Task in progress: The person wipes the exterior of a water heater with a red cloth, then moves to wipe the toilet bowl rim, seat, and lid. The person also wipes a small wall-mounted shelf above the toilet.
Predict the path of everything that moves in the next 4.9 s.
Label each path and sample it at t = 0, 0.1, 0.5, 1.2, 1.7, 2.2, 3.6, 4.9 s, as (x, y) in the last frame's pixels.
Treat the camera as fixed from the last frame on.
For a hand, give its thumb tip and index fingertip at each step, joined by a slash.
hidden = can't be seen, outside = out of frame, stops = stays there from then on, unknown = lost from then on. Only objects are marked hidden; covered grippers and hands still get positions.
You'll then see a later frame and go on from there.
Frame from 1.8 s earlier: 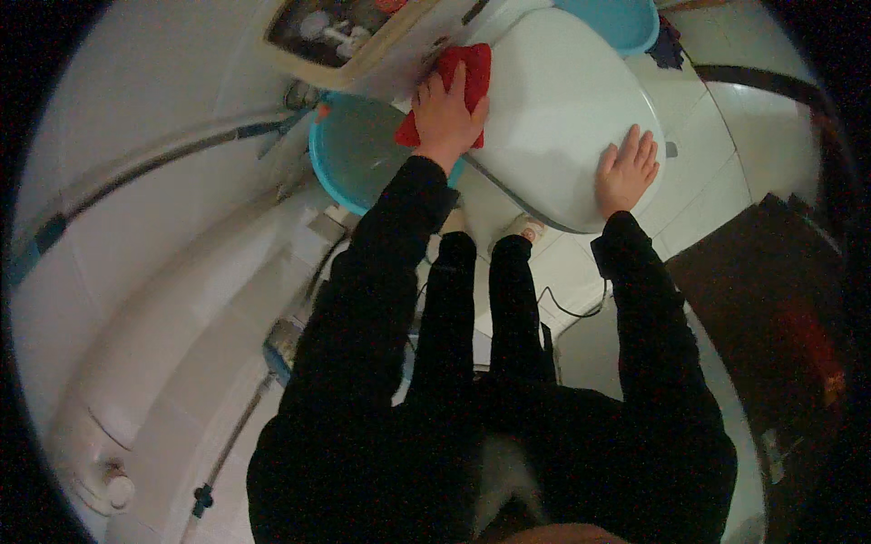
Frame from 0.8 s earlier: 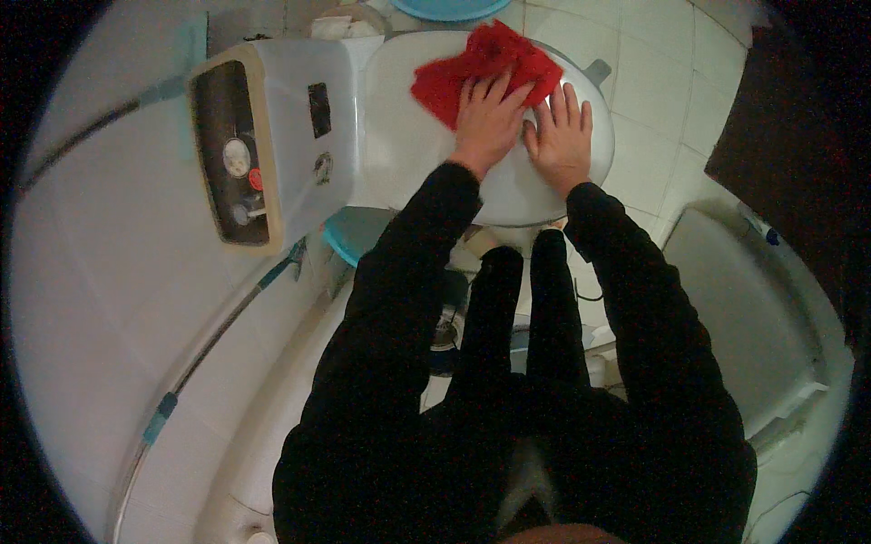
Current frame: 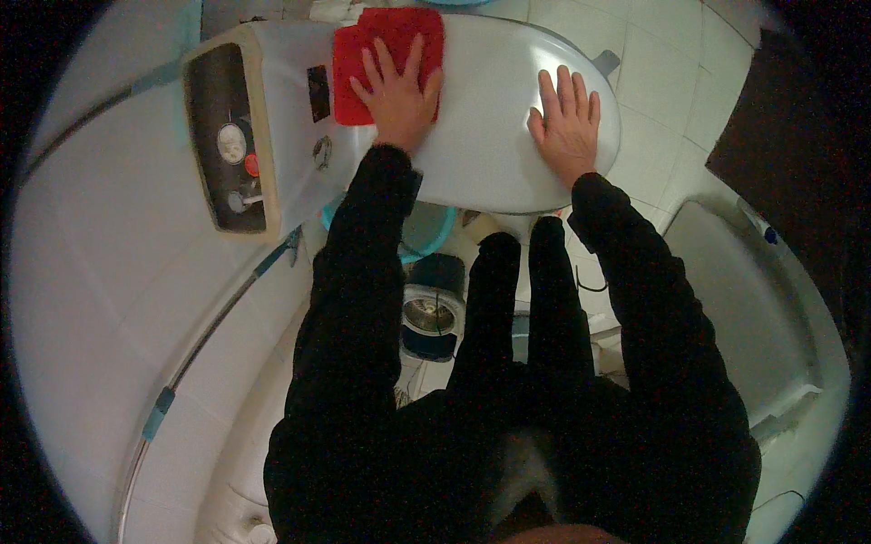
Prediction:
red cloth: (389, 61) (407, 53) (391, 105) (382, 129) (434, 163) (472, 100) (474, 105) (580, 147)
left hand: (448, 75)/(433, 42) (471, 65)/(457, 33) (444, 139)/(434, 106) (424, 143)/(401, 118) (485, 183)/(462, 159) (492, 136)/(484, 104) (410, 134)/(387, 116) (412, 132)/(384, 113)
right hand: (536, 111)/(545, 75) (536, 111)/(545, 75) (538, 107)/(542, 71) (546, 103)/(548, 68) (539, 101)/(542, 67) (540, 102)/(539, 66) (459, 161)/(435, 140) (546, 181)/(559, 145)

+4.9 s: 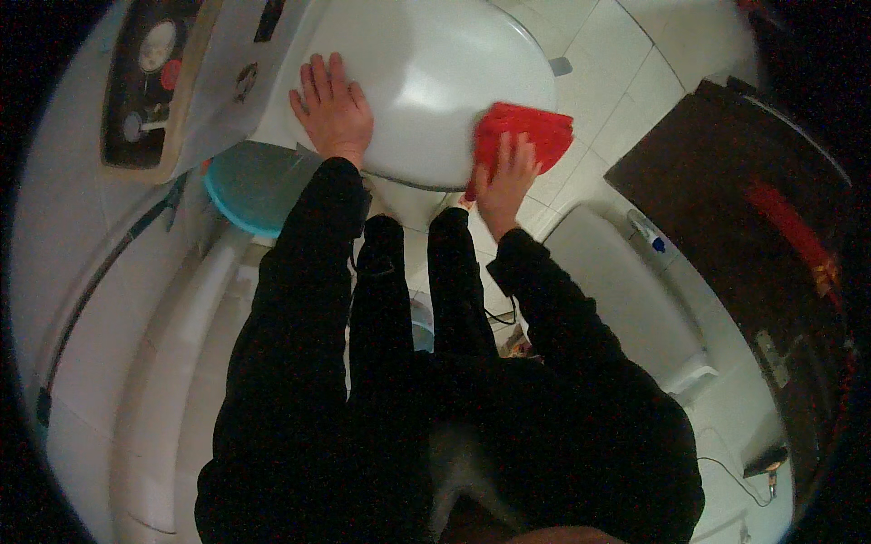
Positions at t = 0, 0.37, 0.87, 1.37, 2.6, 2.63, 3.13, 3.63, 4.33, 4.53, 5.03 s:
red cloth: (520, 139) (460, 55) (379, 2) outside (349, 14) (346, 20) (347, 12) (480, 21) (464, 145) (433, 89) (399, 67)
left hand: (355, 82)/(335, 54) (358, 83)/(339, 57) (358, 93)/(339, 65) (360, 94)/(341, 65) (362, 89)/(349, 73) (362, 90)/(349, 73) (360, 91)/(342, 69) (352, 90)/(335, 63) (345, 87)/(325, 59) stops
right hand: (475, 164)/(501, 132) (414, 99)/(411, 60) (344, 40)/(327, 15) outside (303, 62)/(305, 48) (302, 76)/(301, 64) (305, 57)/(303, 43) (430, 22)/outside (416, 173)/(427, 142) (380, 128)/(381, 91) (490, 85)/(514, 62)

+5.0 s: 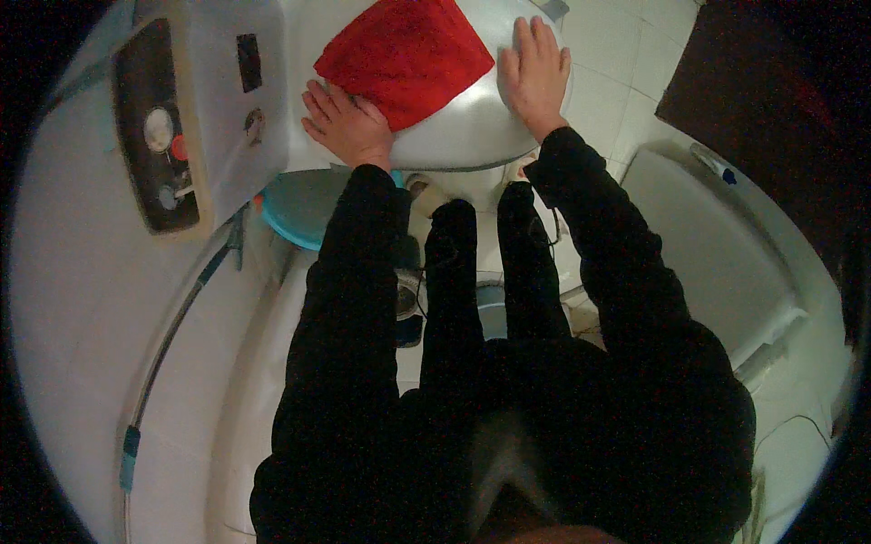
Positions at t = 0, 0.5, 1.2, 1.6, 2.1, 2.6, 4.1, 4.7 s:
red cloth: (404, 58) (399, 49) (327, 148) (421, 158) (373, 140) (435, 22) (441, 95) (453, 83)
left hand: (362, 95)/(330, 80) (465, 67)/(439, 23) (334, 137)/(295, 134) (442, 137)/(381, 158) (415, 126)/(366, 121) (505, 45)/(504, 4) (473, 125)/(474, 77) (384, 82)/(365, 58)
right hand: (501, 46)/(516, 16) (491, 58)/(511, 24) (494, 58)/(514, 25) (494, 58)/(515, 24) (498, 57)/(519, 24) (492, 71)/(513, 33) (520, 59)/(532, 25) (431, 140)/(407, 96)

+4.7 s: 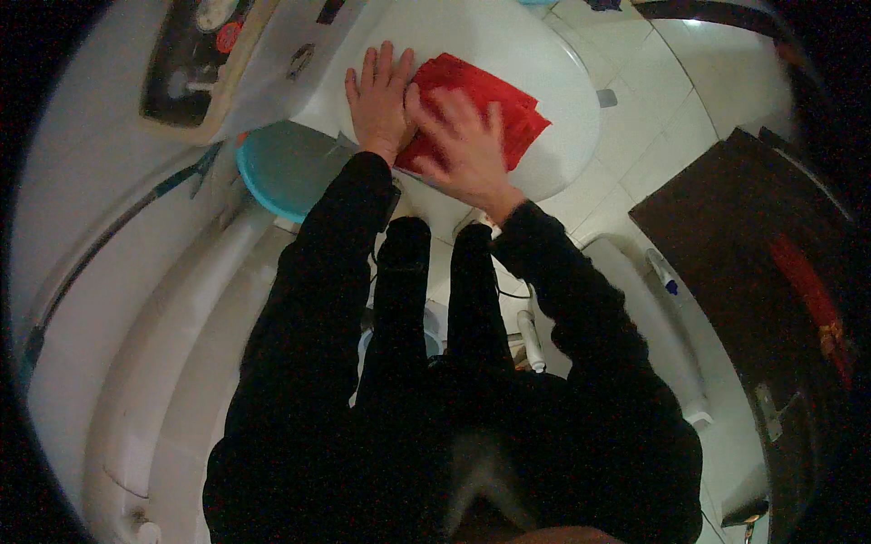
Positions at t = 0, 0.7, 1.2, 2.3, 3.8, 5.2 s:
red cloth: (471, 112) (582, 168) (514, 202) (329, 72) (76, 163) (158, 110)
left hand: (414, 82)/(411, 52) (414, 83)/(412, 50) (284, 101)/(280, 69) (154, 103)/(168, 101) (138, 112)/(154, 91) (155, 109)/(167, 91)
right hand: (428, 152)/(429, 105) (589, 144)/(604, 145) (530, 155)/(523, 152) (347, 25)/(330, 32) (49, 164)/(64, 131) outside

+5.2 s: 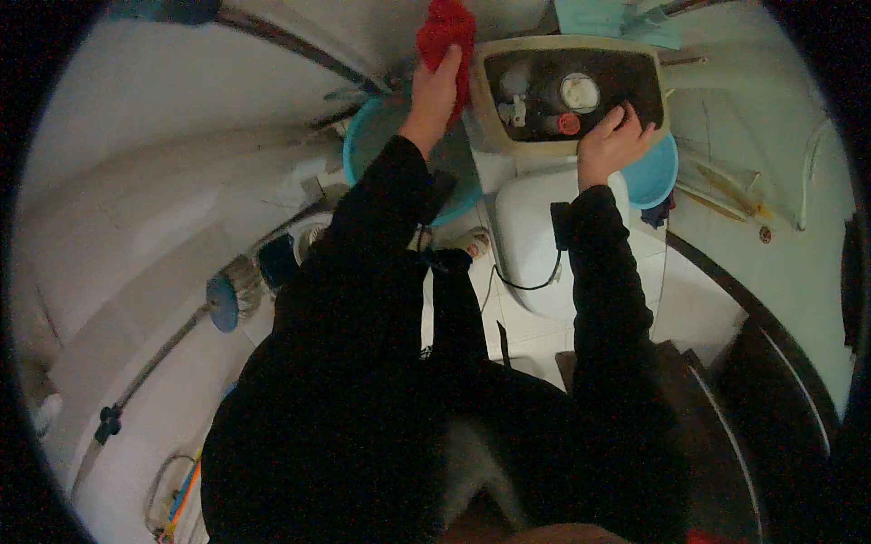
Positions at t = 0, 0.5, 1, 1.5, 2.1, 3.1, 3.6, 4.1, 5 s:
red cloth: (446, 46) (538, 21) (458, 52) (481, 158) (512, 173) (609, 129) (650, 88) (600, 88) (638, 109)
left hand: (455, 49)/(460, 43) (550, 30)/(534, 46) (457, 42)/(470, 55) (469, 134)/(489, 134) (504, 175)/(510, 174) (559, 146)/(566, 137) (556, 152)/(561, 144) (555, 154)/(562, 146) (552, 146)/(556, 140)
right hand: (615, 107)/(625, 103) (609, 110)/(612, 105) (607, 114)/(607, 110) (601, 104)/(613, 98) (532, 178)/(540, 167) (631, 127)/(646, 126) (658, 102)/(663, 85) (609, 89)/(607, 78) (626, 118)/(641, 118)

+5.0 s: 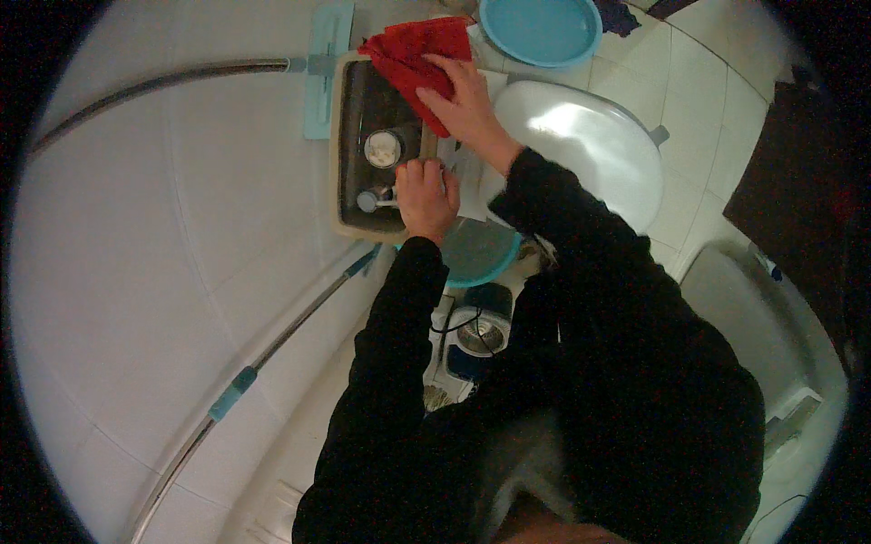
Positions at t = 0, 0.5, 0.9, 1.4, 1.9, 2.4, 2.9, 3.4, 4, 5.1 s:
red cloth: (419, 65) (473, 121) (479, 122) (465, 182) (588, 141) (504, 152) (640, 135) (565, 185) (581, 188) (625, 148)
left hand: (446, 173)/(439, 167) (450, 168)/(440, 163) (447, 167)/(439, 165) (445, 165)/(436, 161) (443, 157)/(433, 153) (434, 155)/(425, 152) (431, 151)/(423, 149) (424, 146)/(416, 142) (498, 188)/(493, 159) (505, 210)/(502, 166)
right hand: (426, 87)/(435, 59) (477, 116)/(481, 114) (483, 88)/(487, 81) (457, 214)/(463, 194) (609, 165)/(621, 145) (504, 177)/(494, 144) (616, 134)/(642, 119) (563, 209)/(555, 181) (573, 210)/(567, 183) (603, 150)/(633, 138)

